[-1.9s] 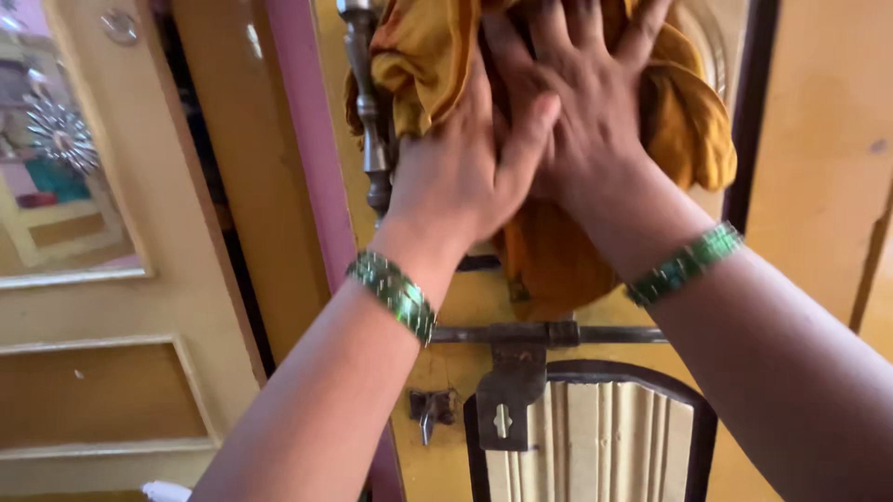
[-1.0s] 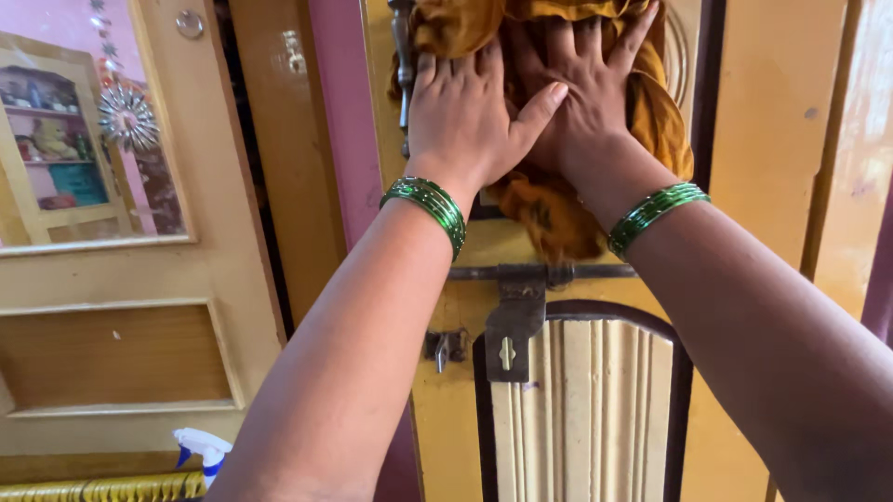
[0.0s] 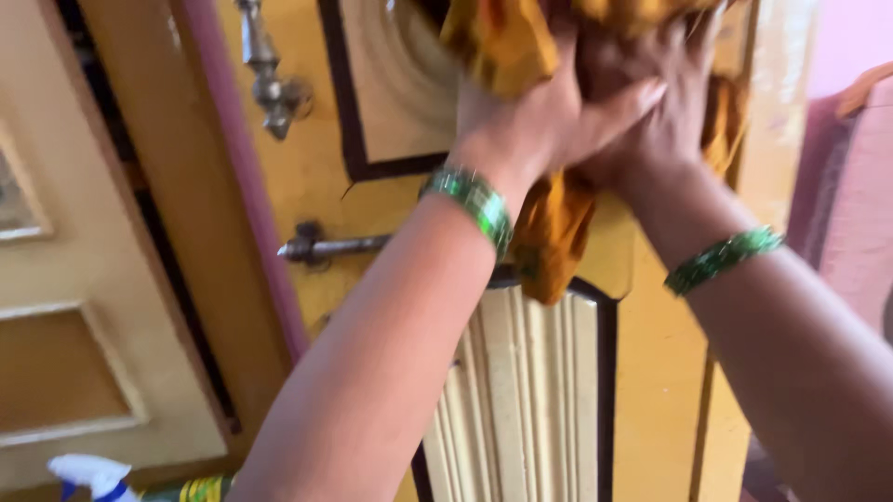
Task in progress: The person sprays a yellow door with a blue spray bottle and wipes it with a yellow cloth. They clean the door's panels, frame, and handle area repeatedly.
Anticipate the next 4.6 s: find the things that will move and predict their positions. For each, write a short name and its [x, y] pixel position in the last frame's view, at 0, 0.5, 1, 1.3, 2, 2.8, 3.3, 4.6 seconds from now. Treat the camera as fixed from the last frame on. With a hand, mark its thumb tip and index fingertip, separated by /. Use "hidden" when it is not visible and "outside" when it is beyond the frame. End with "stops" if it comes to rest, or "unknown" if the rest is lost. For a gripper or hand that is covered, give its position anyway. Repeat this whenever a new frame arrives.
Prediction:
yellow cloth: [579, 77] [604, 162] [610, 89] [618, 167] [578, 373] [425, 402] [348, 264] [482, 326]
metal sliding door bolt: [366, 247] [366, 247] [366, 247] [366, 247] [366, 247] [391, 257] hidden [380, 256]
left hand: [654, 100]/[567, 46] [657, 243]/[620, 88] unknown
right hand: [555, 125]/[581, 48] [585, 221]/[617, 146] [607, 82]/[621, 58] [600, 205]/[638, 138] [550, 403]/[579, 343] [430, 447]/[418, 420] [374, 295]/[374, 252] [492, 340]/[487, 309]

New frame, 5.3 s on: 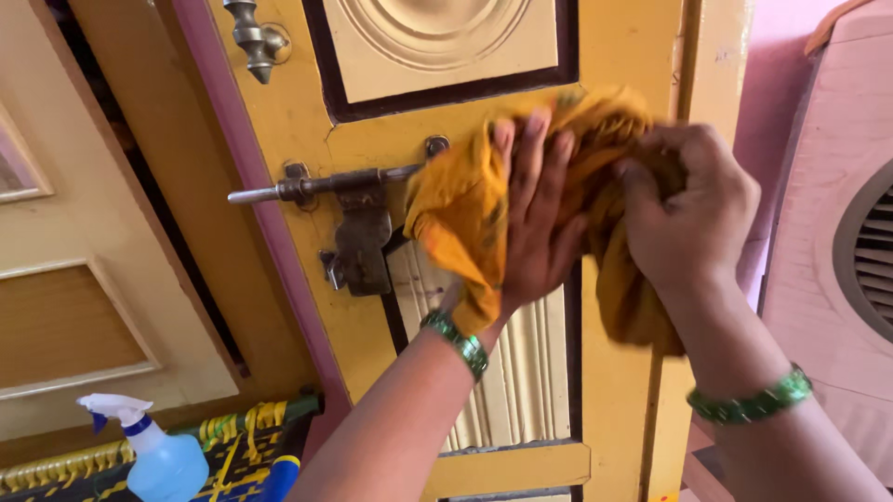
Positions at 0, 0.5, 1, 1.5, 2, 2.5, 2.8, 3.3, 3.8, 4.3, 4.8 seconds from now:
yellow cloth: [558, 188] [568, 223] [586, 177] [371, 54] [293, 131] [303, 104] [309, 116] [299, 105] outside [328, 63] [313, 80]
metal sliding door bolt: [359, 185] [359, 185] [359, 185] [359, 185] [359, 185] [360, 232] [352, 230] [345, 183] stops
left hand: [579, 206]/[553, 132] [585, 266]/[574, 201] [602, 224]/[591, 154] [426, 90]/[369, 6] [329, 168]/[265, 133] [204, 174]/[237, 198] [215, 211]/[195, 224] [256, 159]/[229, 129] [273, 15]/outside [313, 153]/[279, 124] [313, 166]/[272, 132]
right hand: [618, 162]/[630, 136] [574, 268]/[600, 210] [570, 239]/[624, 165] [419, 92]/outside [342, 159]/[300, 129] [282, 191]/[272, 150] [298, 186]/[279, 146] [306, 178]/[315, 151] [275, 2]/outside [324, 107]/[327, 87] [328, 136]/[328, 125]

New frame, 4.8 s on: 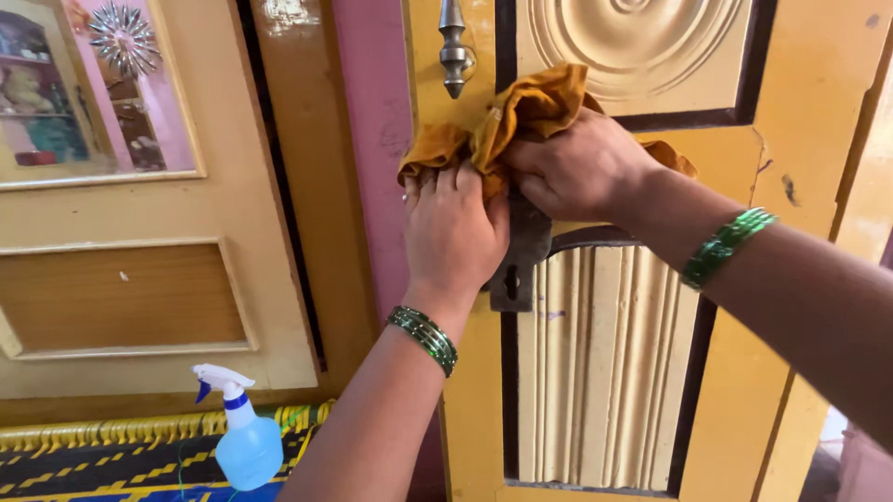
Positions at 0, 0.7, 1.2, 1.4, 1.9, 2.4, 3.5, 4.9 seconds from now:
yellow cloth: [516, 125] [538, 156] [646, 218] [549, 287] [499, 351] [448, 364] [523, 302] [653, 364]
left hand: [496, 194]/[468, 162] [531, 211]/[507, 178] [621, 245]/[590, 246] [491, 281]/[448, 241] [462, 334]/[425, 290] [345, 322]/[336, 314] [571, 336]/[546, 295] [669, 406]/[674, 367]
right hand: [520, 170]/[516, 162] [576, 180]/[584, 176] [658, 242]/[673, 240] [534, 317]/[536, 268] [480, 365]/[480, 319] [450, 380]/[442, 341] [583, 357]/[602, 301] [680, 402]/[723, 364]

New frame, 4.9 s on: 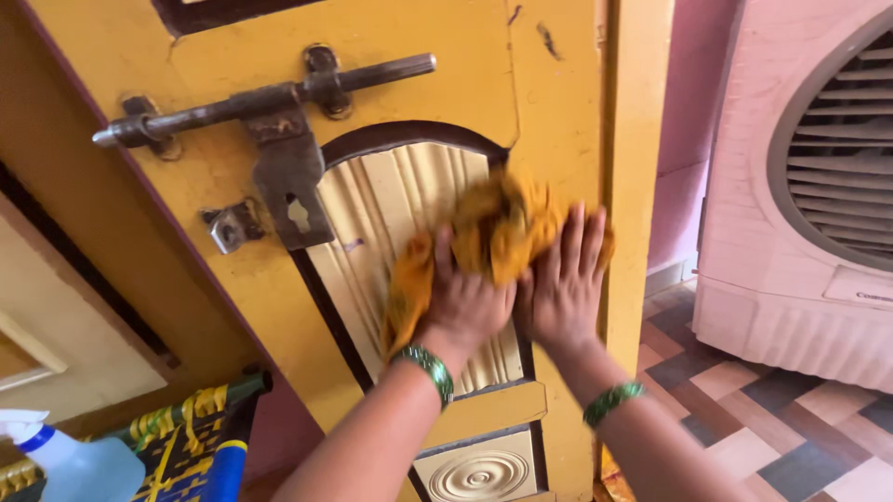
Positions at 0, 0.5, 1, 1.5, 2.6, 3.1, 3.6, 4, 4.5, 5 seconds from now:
yellow cloth: [495, 237] [503, 162] [484, 56] [511, 236] [431, 239] [465, 399] [303, 284] [339, 370] [337, 375] [354, 427]
left hand: [518, 273]/[516, 233] [488, 217]/[508, 166] [480, 90]/[503, 9] [520, 284]/[526, 235] [431, 272]/[415, 239] [462, 415]/[439, 384] [298, 337]/[273, 318] [311, 416]/[294, 393] [322, 426]/[315, 389] [371, 452]/[335, 441]
right hand: [523, 268]/[557, 217] [529, 195]/[576, 136] [509, 49]/outside [514, 238]/[566, 176] [430, 234]/[474, 177] [468, 405]/[472, 358] [300, 317]/[316, 258] [319, 408]/[301, 373] [338, 401]/[333, 358] [342, 448]/[320, 420]

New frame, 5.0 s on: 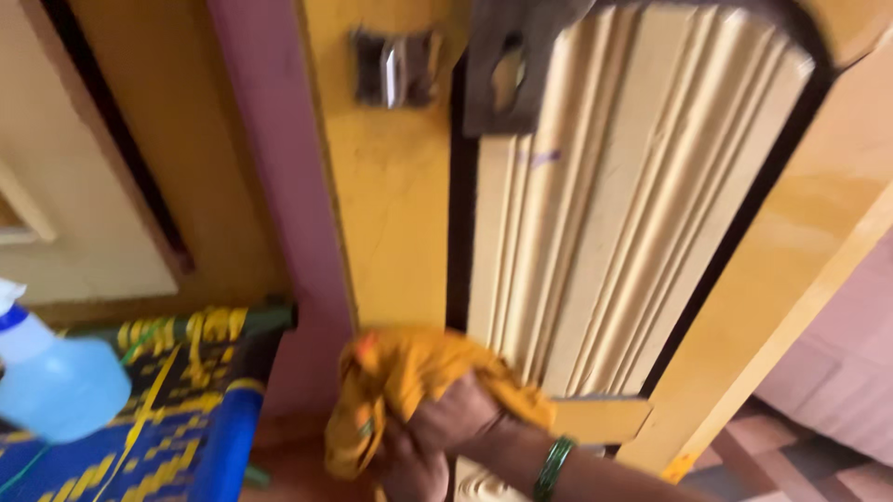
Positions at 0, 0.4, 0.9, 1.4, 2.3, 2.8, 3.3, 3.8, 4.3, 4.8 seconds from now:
yellow cloth: [419, 383] [431, 342] [435, 407] [407, 385] [414, 420] [513, 396] [574, 432] [466, 445] [543, 452] [585, 457]
left hand: [428, 418]/[387, 392] [403, 400]/[397, 384] [435, 414]/[407, 404] [375, 389]/[356, 369] [398, 428]/[403, 418] [538, 418]/[508, 387] [607, 438]/[625, 404] [529, 429]/[524, 399] [513, 422]/[544, 408] [533, 439]/[564, 426]
right hand: [404, 407]/[384, 365] [422, 388]/[405, 353] [441, 430]/[424, 408] [412, 372]/[410, 328] [444, 453]/[419, 440] [577, 414]/[551, 397] [590, 448]/[608, 420] [479, 447]/[458, 433] [618, 430]/[571, 409] [636, 424]/[660, 438]

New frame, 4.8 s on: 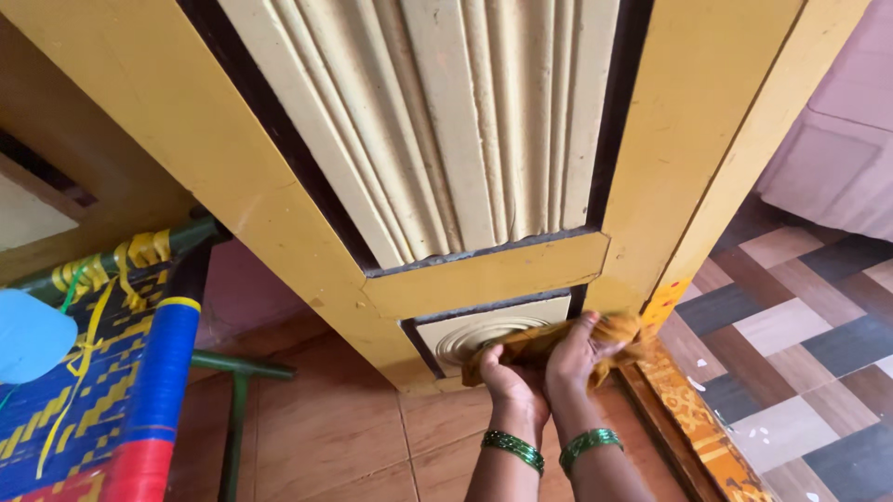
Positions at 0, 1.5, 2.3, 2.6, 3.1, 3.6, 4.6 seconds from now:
yellow cloth: [551, 346] [481, 371] [442, 239] [501, 204] [542, 261] outside outside
left hand: [499, 338]/[531, 321] [390, 378]/[420, 340] [319, 189]/[369, 166] [575, 235]/[464, 146] [572, 301]/[552, 234] [601, 45]/outside [605, 45]/outside
right hand: [596, 306]/[628, 315] [567, 353]/[524, 335] [522, 198]/[488, 203] [534, 234]/[597, 208] [565, 275]/[624, 242] outside outside

